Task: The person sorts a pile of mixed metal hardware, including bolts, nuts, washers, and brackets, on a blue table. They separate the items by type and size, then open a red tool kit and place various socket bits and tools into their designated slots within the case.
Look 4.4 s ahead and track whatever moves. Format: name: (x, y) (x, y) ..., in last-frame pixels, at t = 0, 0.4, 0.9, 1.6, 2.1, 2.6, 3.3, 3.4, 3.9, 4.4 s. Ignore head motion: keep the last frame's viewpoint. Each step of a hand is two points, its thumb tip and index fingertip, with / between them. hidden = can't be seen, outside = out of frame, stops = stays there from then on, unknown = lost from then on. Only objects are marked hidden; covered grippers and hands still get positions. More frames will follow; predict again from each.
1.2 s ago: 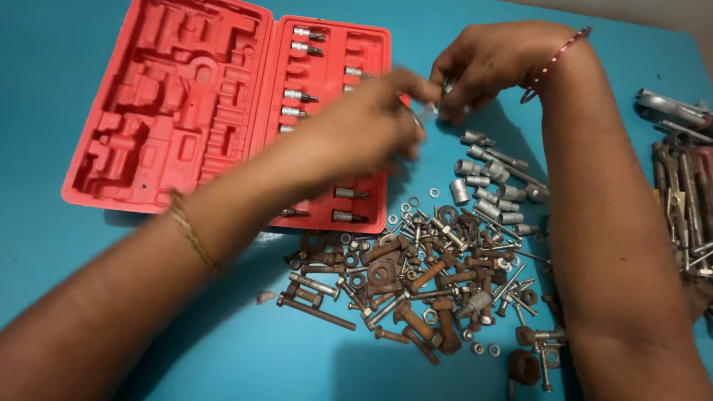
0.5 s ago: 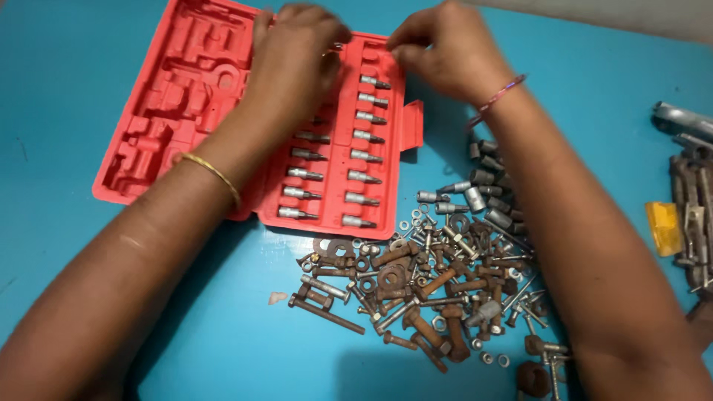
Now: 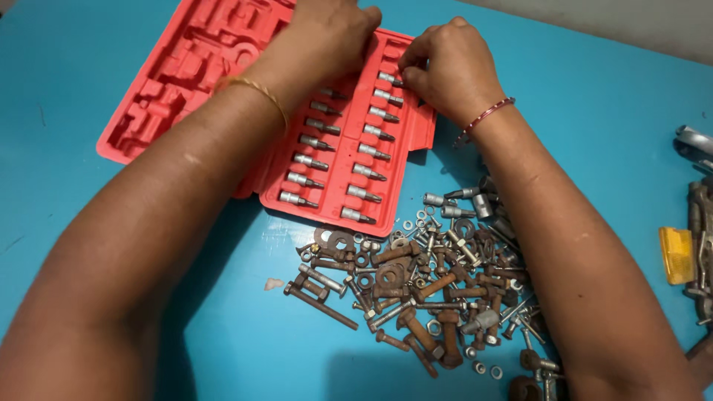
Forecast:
silver socket bit: hidden hidden hidden hidden (347, 35) (470, 89) (491, 127) stops
left hand: (360, 37)/(361, 26) (360, 40)/(355, 23) (356, 45)/(351, 27) (354, 17)/(333, 28) (355, 4)/(351, 25) (442, 68)/(421, 80) (413, 95)/(417, 69) (417, 99)/(415, 72) (394, 90)/(387, 59) (383, 84)/(383, 68)
right hand: (411, 72)/(406, 66) (410, 70)/(406, 64) (409, 67)/(406, 61) (410, 64)/(406, 59) (406, 71)/(405, 55) (481, 103)/(467, 97) (447, 103)/(449, 96) (431, 111)/(440, 101) (409, 119)/(422, 118) (404, 116)/(424, 116)

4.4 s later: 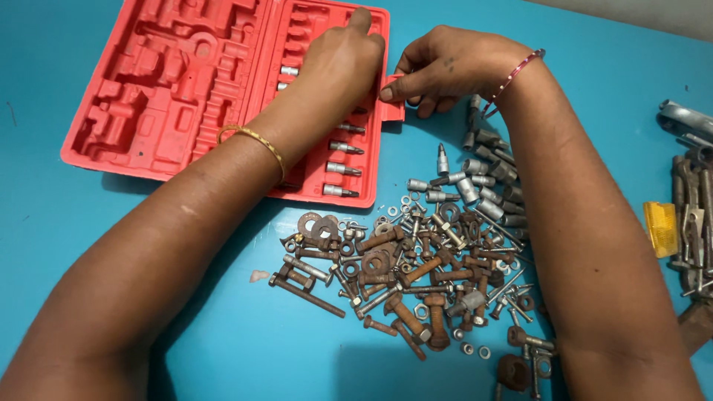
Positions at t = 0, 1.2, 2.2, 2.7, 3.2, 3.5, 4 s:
red plastic tool case: (234, 95) (243, 95) (253, 89) (244, 91) (240, 92) (234, 95) (223, 90)
left hand: (365, 65)/(365, 49) (360, 93)/(364, 78) (370, 103)/(373, 84) (362, 138)/(365, 101) (368, 110)/(361, 96) (362, 109)/(349, 97) (415, 126)/(409, 130)
right hand: (385, 99)/(407, 99) (415, 96)/(406, 97) (419, 89)/(408, 88) (412, 94)/(405, 91) (382, 88)/(405, 91) (374, 94)/(403, 94) (377, 88)/(395, 87)

